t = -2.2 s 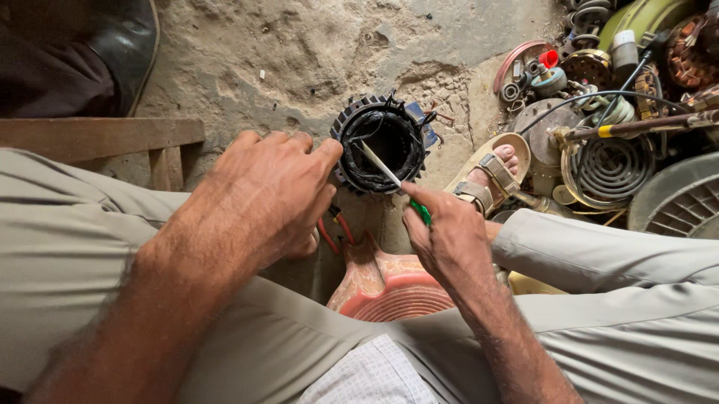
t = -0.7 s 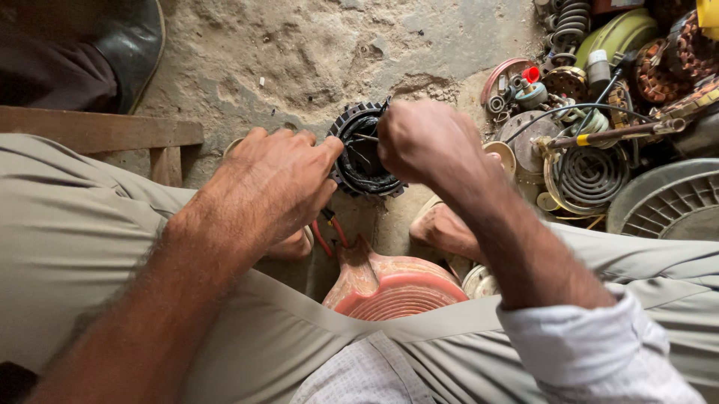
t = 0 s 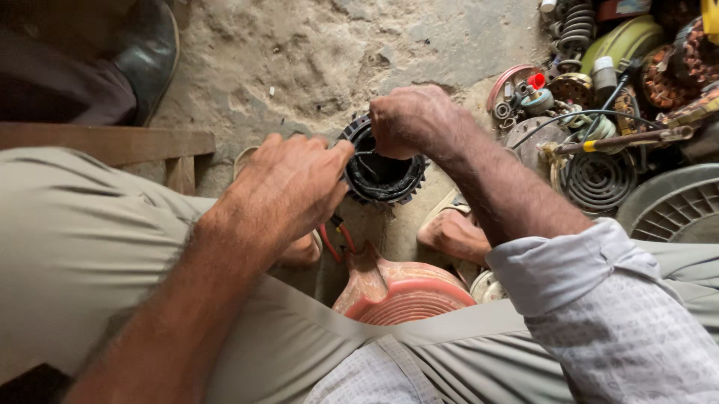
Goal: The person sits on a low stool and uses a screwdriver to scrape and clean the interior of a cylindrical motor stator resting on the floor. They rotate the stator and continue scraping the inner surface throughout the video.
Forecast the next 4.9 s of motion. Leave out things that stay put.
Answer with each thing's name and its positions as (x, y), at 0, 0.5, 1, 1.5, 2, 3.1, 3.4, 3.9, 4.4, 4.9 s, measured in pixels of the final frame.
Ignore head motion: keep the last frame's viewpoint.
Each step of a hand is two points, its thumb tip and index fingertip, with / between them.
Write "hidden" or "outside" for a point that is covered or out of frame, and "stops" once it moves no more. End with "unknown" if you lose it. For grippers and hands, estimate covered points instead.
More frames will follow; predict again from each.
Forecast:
green-handled screwdriver: hidden (592, 123) (595, 79) (589, 89) (602, 101) (598, 98) (601, 102) (606, 109) (602, 109) (616, 107)
left hand: (337, 185)/(331, 164) (357, 183)/(348, 168) (408, 153)/(391, 143) (393, 132)/(377, 129) (398, 166)/(377, 147) (402, 121)/(383, 147) (417, 129)/(396, 164) (358, 147)/(358, 153) (396, 186)/(390, 157) (389, 157)/(379, 133)
right hand: (390, 135)/(396, 140) (605, 145)/(589, 124) (597, 96)/(593, 84) (594, 99)/(585, 92) (609, 109)/(604, 97) (604, 104)/(597, 96) (605, 104)/(596, 93) (616, 118)/(617, 106) (612, 125)/(616, 108) (623, 117)/(623, 104)

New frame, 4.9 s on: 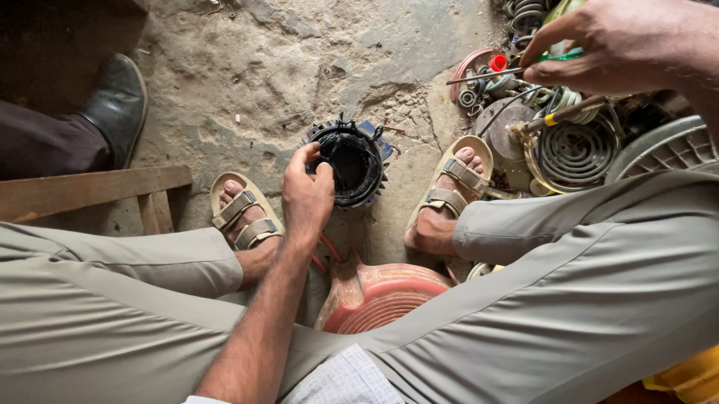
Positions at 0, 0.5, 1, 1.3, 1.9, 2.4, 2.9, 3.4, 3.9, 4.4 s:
green-handled screwdriver: (520, 70) (515, 74) (510, 69) (506, 67) (517, 84) (485, 77) (487, 78) (490, 76) (493, 77) (502, 73)
left hand: (324, 163)/(313, 143) (346, 141)/(338, 158) (373, 144)/(355, 159) (347, 104)/(340, 106) (329, 267)/(319, 244) (314, 271)/(324, 241) (321, 262)/(325, 245) (332, 251)/(325, 231) (341, 239)/(326, 214) (337, 276)/(324, 248)
right hand: (526, 78)/(529, 65) (527, 81)/(530, 67) (516, 83)/(517, 65) (515, 77)/(514, 66) (527, 100)/(529, 82) (501, 86)/(499, 75) (501, 86)/(499, 71) (504, 85)/(500, 75) (510, 87)/(502, 77) (512, 80)/(505, 71)

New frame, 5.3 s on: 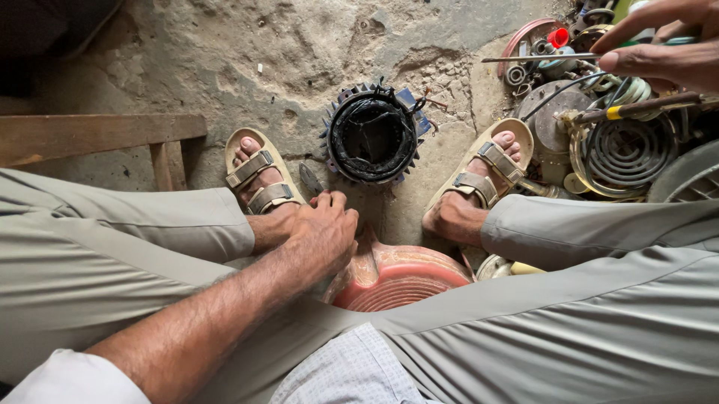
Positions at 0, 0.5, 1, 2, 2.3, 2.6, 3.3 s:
green-handled screwdriver: (589, 56) (581, 55) (584, 54) (585, 53) (594, 51) (606, 52) (602, 51)
left hand: (352, 246)/(341, 217) (350, 231)/(342, 207) (349, 261)/(333, 246) (408, 226)/(399, 206) (419, 206)/(395, 198) (413, 191)/(383, 195) (394, 179)/(390, 157)
right hand: (594, 60)/(589, 46) (591, 64)/(587, 51) (600, 61)/(592, 48) (600, 65)/(594, 55) (611, 60)/(603, 53) (621, 61)/(609, 51) (617, 57)/(607, 47)

